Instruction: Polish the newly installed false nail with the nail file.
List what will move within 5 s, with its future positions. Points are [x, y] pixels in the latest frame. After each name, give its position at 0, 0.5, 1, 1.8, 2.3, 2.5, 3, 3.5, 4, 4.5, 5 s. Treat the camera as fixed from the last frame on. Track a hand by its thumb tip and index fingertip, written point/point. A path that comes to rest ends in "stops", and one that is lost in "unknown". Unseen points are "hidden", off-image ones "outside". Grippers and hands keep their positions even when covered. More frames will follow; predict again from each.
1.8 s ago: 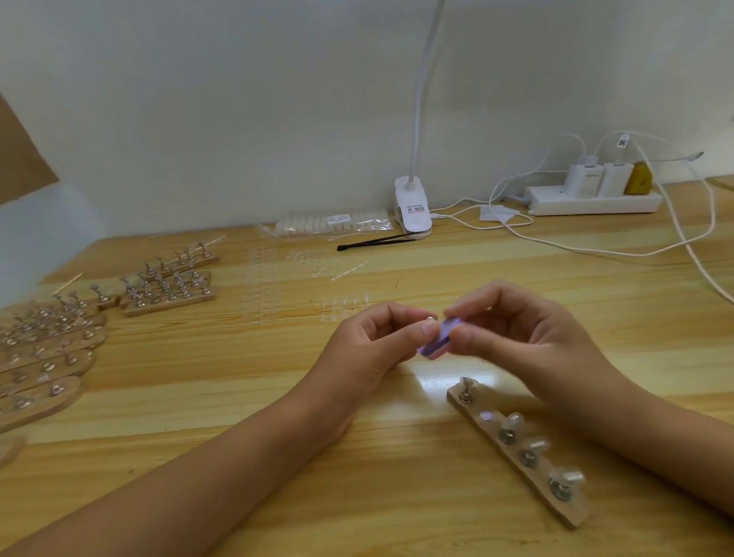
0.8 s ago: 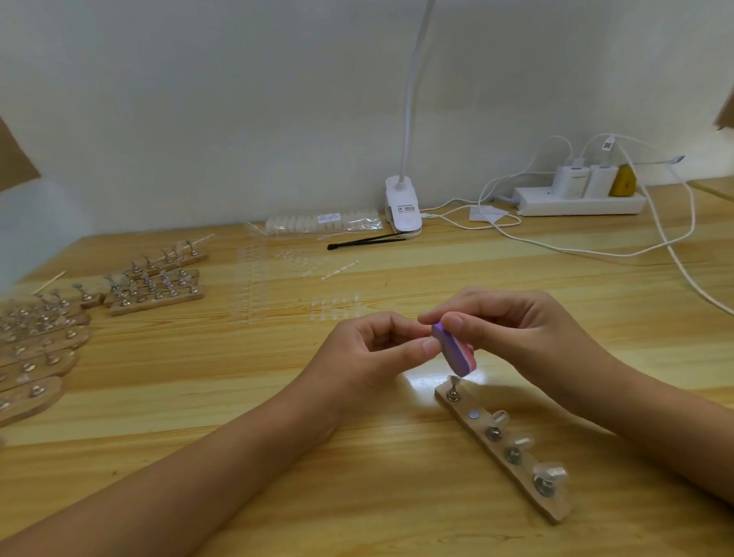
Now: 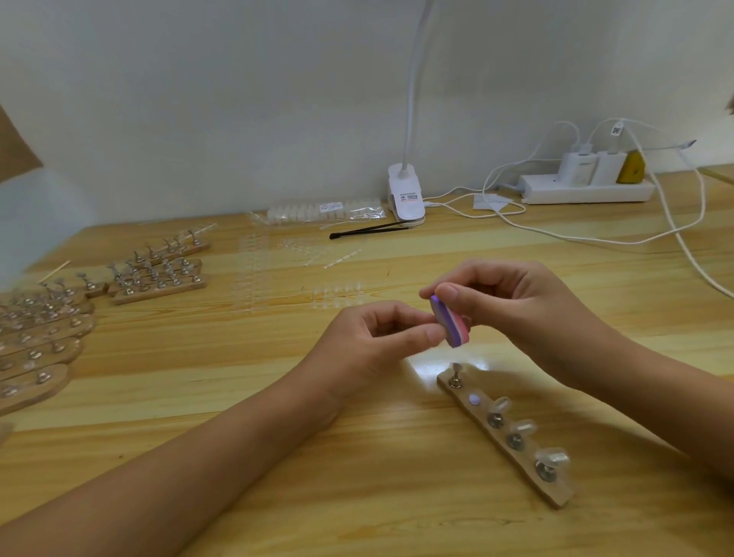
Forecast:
purple and pink nail buffer: [450, 322] [443, 313] [434, 312] [431, 319] [452, 325] [444, 344] [452, 296] [485, 279] [481, 285] [478, 287] [476, 289]
metal peg with false nail: hidden hidden hidden hidden hidden hidden hidden [426, 318] [485, 391] [482, 385] [482, 385]
left hand: [441, 332]/[444, 327] [430, 317]/[438, 316] [429, 310]/[431, 305] [430, 310]/[434, 308] [438, 337]/[437, 329] [431, 325]/[435, 324] [444, 345]/[443, 333] [422, 297]/[439, 313] [494, 362]/[478, 363] [491, 373]/[489, 357] [498, 401]/[485, 402]
right hand: [446, 298]/[424, 301] [457, 294]/[439, 287] [456, 302]/[442, 287] [454, 306]/[442, 295] [453, 296]/[435, 295] [446, 313]/[430, 311] [458, 268]/[445, 269] [496, 259]/[478, 262] [492, 265]/[474, 270] [490, 264]/[471, 271] [486, 267]/[469, 273]

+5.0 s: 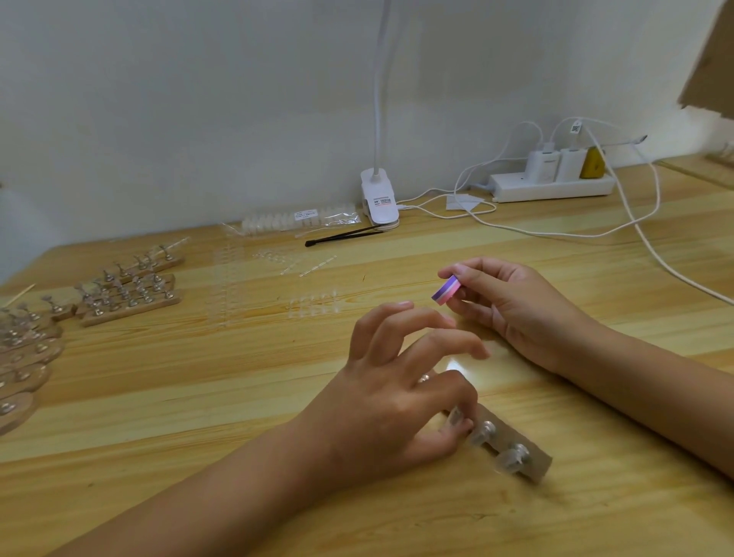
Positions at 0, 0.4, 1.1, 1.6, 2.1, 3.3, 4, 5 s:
purple and pink nail buffer: [446, 289] [444, 293] [452, 281] [465, 264] [458, 270] [436, 277] [436, 344] [424, 315]
wooden nail stand base: [487, 425] [489, 422] [484, 414] [481, 410] stops
metal peg with false nail: [458, 417] hidden hidden [427, 456] [427, 456] [427, 417] [403, 328] [404, 322]
right hand: [455, 268]/[439, 274] [451, 269]/[435, 276] [455, 258]/[439, 267] [465, 255]/[456, 267] [462, 253]/[453, 267] [452, 272]/[433, 263] [427, 346]/[398, 328] [434, 324]/[424, 280]

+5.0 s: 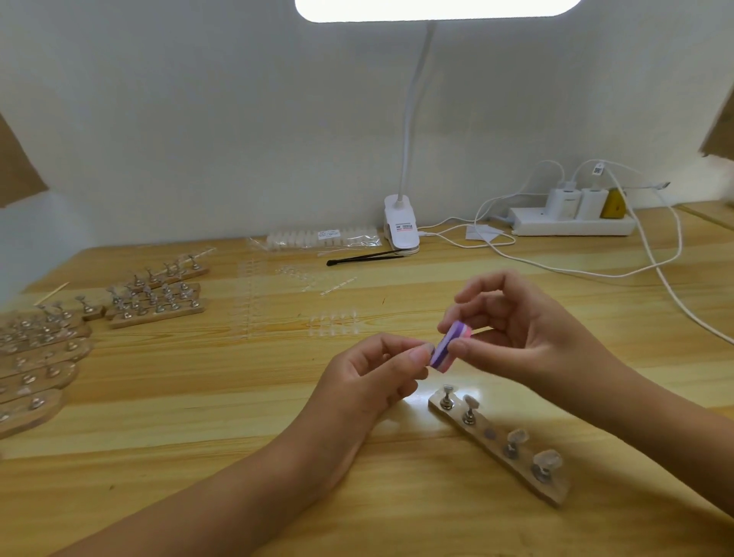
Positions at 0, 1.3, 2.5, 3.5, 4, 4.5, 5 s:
purple and pink nail buffer: [450, 346] [456, 366] [463, 360] [451, 361] [455, 355] [452, 353] [451, 344]
left hand: [429, 354]/[436, 350] [447, 374]/[448, 377] [450, 380]/[450, 379] [444, 367]/[443, 379] [445, 365]/[450, 370] [439, 362]/[440, 374] [439, 362]/[439, 375]
right hand: [460, 355]/[451, 311] [456, 350]/[429, 335] [445, 342]/[431, 341] [452, 350]/[428, 340] [462, 347]/[448, 331] [462, 355]/[450, 332] [465, 345]/[451, 324]

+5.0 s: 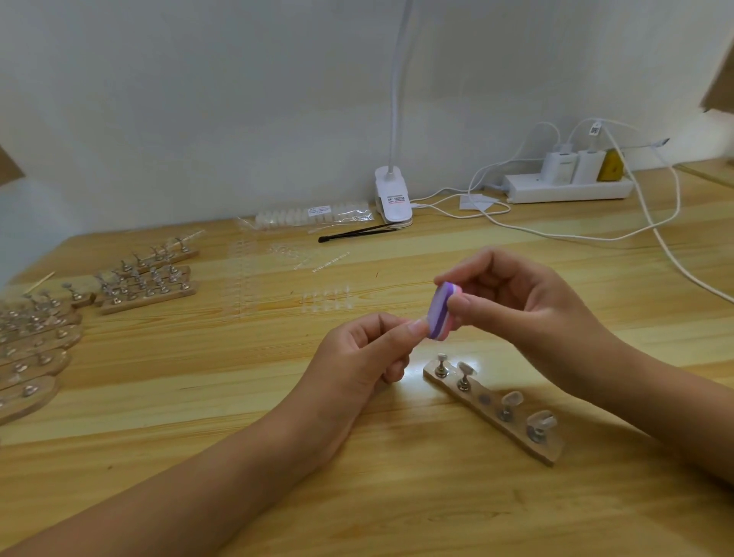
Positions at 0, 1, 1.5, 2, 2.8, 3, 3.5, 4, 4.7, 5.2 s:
purple and pink nail buffer: [443, 311] [466, 343] [448, 346] [450, 334] [460, 326] [437, 334] [454, 326] [459, 326] [443, 328] [436, 326]
metal peg with false nail: hidden hidden hidden hidden hidden [468, 399] hidden hidden [444, 360] [453, 366]
left hand: [430, 329]/[431, 342] [454, 352]/[442, 355] [471, 372]/[459, 366] [459, 362]/[455, 360] [437, 338]/[435, 347] [490, 422]/[477, 399] [461, 366]/[453, 365] [442, 342]/[437, 346] [471, 372]/[457, 366] [474, 374]/[465, 372]
right hand: [457, 311]/[442, 291] [458, 330]/[421, 319] [445, 335]/[411, 324] [442, 320]/[414, 314] [450, 308]/[428, 301] [432, 321]/[411, 312] [445, 307]/[422, 302] [449, 306]/[429, 303] [432, 313]/[416, 309] [434, 311]/[411, 302]

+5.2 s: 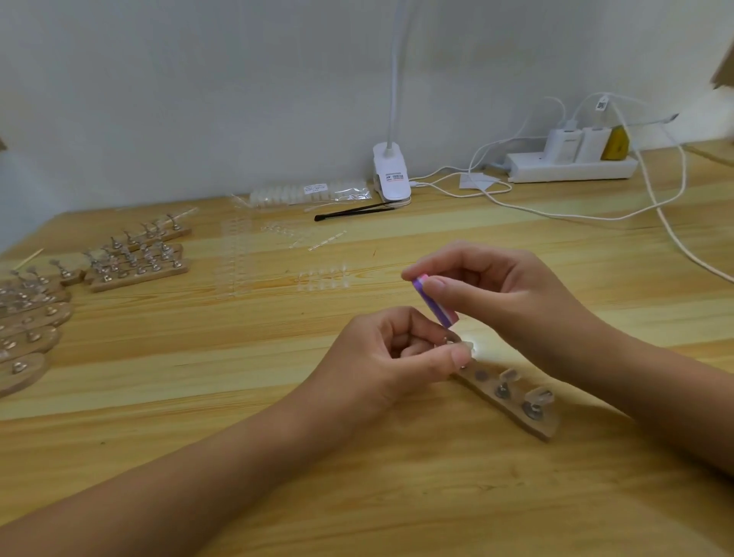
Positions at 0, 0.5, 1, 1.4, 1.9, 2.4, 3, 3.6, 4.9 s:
purple and pink nail buffer: [435, 301] [500, 286] stops
metal peg with false nail: [451, 341] [442, 311] [446, 307] [460, 322] [487, 366] [478, 368] stops
metal peg with false nail: [505, 385] [505, 385] [505, 385] [505, 385] [505, 385] [499, 387] [522, 356] [447, 323] [426, 307]
left hand: [472, 349]/[463, 348] [454, 316]/[447, 328] [451, 311]/[440, 329] [451, 316]/[447, 331] [444, 321]/[457, 335] [487, 401]/[497, 385] [489, 419]/[493, 399] [440, 313]/[446, 335] [436, 310]/[440, 332]
right hand: [432, 285]/[408, 277] [468, 290]/[452, 275] [458, 302]/[443, 298] [478, 316]/[467, 316] [497, 357]/[495, 358] [505, 375]/[505, 375] [524, 347]/[516, 354] [448, 340]/[449, 328] [446, 303]/[421, 307]

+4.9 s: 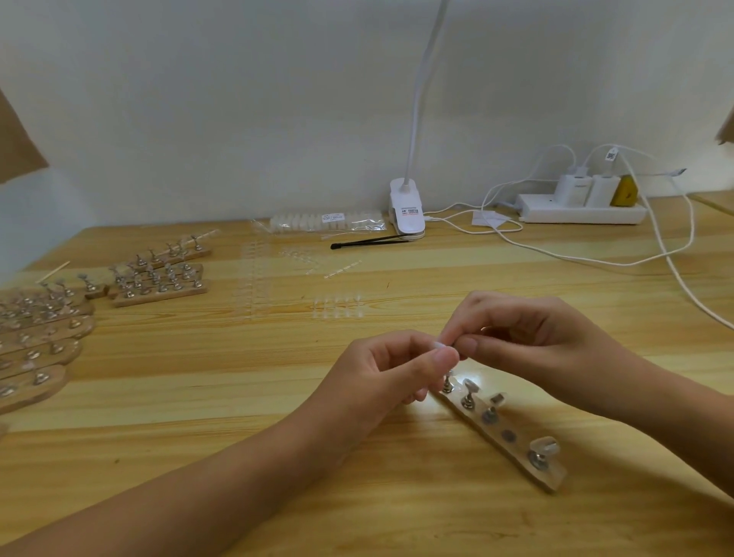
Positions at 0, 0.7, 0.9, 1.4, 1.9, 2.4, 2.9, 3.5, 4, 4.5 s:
purple and pink nail buffer: [515, 332] [515, 332] [515, 332] [475, 332] [459, 353] [454, 345] [474, 328] [481, 325] [460, 358] [462, 335]
metal peg with false nail: [445, 348] [447, 353] [439, 335] [430, 327] [438, 338] [433, 336] [453, 364] [436, 342] stops
left hand: [455, 352]/[458, 373] [453, 352]/[465, 359] [445, 343]/[455, 339] [439, 341]/[446, 333] [441, 353]/[449, 343] [440, 348]/[447, 344] [461, 381]/[462, 375] [433, 315]/[458, 341] [444, 347]/[459, 344] [440, 349]/[448, 353]
right hand: [463, 343]/[438, 345] [442, 367]/[435, 359] [480, 312]/[461, 281] [478, 332]/[459, 313] [466, 350]/[457, 325] [466, 339]/[459, 316] [480, 318]/[463, 304] [485, 317]/[456, 294] [458, 351]/[449, 341] [461, 337]/[462, 317]

